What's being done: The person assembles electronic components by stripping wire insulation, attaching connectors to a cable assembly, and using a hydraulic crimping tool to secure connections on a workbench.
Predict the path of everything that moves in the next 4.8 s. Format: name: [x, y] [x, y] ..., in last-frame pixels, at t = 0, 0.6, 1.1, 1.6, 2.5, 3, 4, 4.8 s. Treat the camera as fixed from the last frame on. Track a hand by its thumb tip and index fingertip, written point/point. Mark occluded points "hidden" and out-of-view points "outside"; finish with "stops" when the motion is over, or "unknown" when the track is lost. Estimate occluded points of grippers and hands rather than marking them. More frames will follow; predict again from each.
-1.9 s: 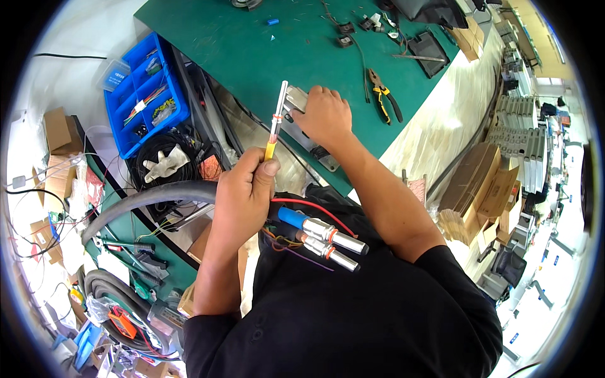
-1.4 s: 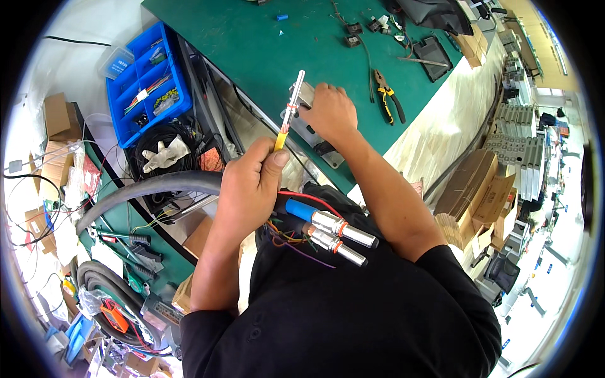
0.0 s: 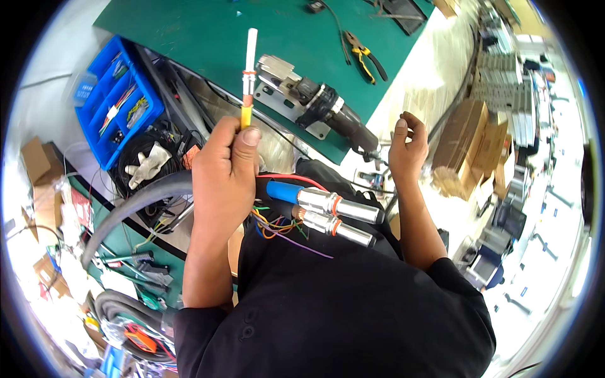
thick black cable assembly with colored wires and metal pins: [259, 189] [228, 140] [191, 115] [207, 126] [251, 191] [260, 197] [266, 206] [270, 207]
left hand: [257, 127]/[255, 142] [224, 78]/[231, 88] [194, 58]/[201, 48] [201, 75]/[212, 79] [235, 135]/[239, 144] [247, 138]/[249, 147] [253, 144]/[251, 151] [256, 148]/[253, 149]
right hand: [402, 119]/[406, 113] [386, 183]/[388, 179] [372, 195]/[375, 191] [396, 207]/[396, 203] [423, 122]/[418, 116] [426, 133]/[420, 127] [292, 90]/[307, 61] [278, 82]/[294, 67]

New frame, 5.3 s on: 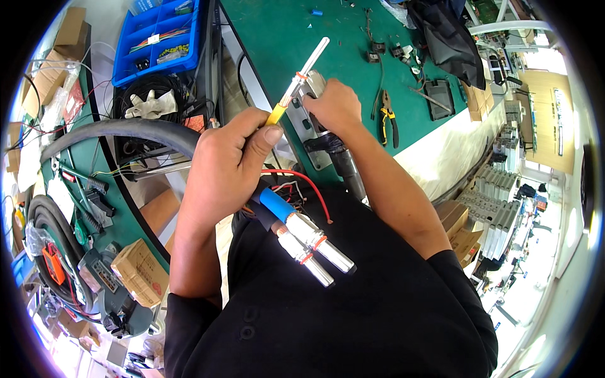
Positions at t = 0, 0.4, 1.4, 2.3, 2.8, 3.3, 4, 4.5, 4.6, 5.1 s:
thick black cable assembly with colored wires and metal pins: [257, 192] [260, 194] [262, 202] [267, 167] outside [270, 30] [245, 57] [248, 77] stops
hydraulic crimping tool with metal base plate: [328, 142] [330, 142] [329, 143] [326, 140] [332, 136] [319, 126] [318, 123] [308, 118] [309, 118] [312, 114]
left hand: [274, 130]/[268, 133] [278, 131]/[270, 133] [280, 139]/[272, 138] [285, 97]/[276, 106] outside outside/[263, 2] [290, 31]/[291, 21] [293, 65]/[302, 55] [294, 84]/[313, 71] [300, 89]/[318, 78]
right hand: [308, 100]/[327, 94] [312, 108]/[331, 99] [322, 119]/[342, 118] [321, 112]/[336, 111] [343, 102]/[350, 98] [323, 97]/[336, 84] [311, 108]/[329, 89] [308, 109]/[328, 99] [308, 110]/[328, 105] [309, 108]/[329, 100]

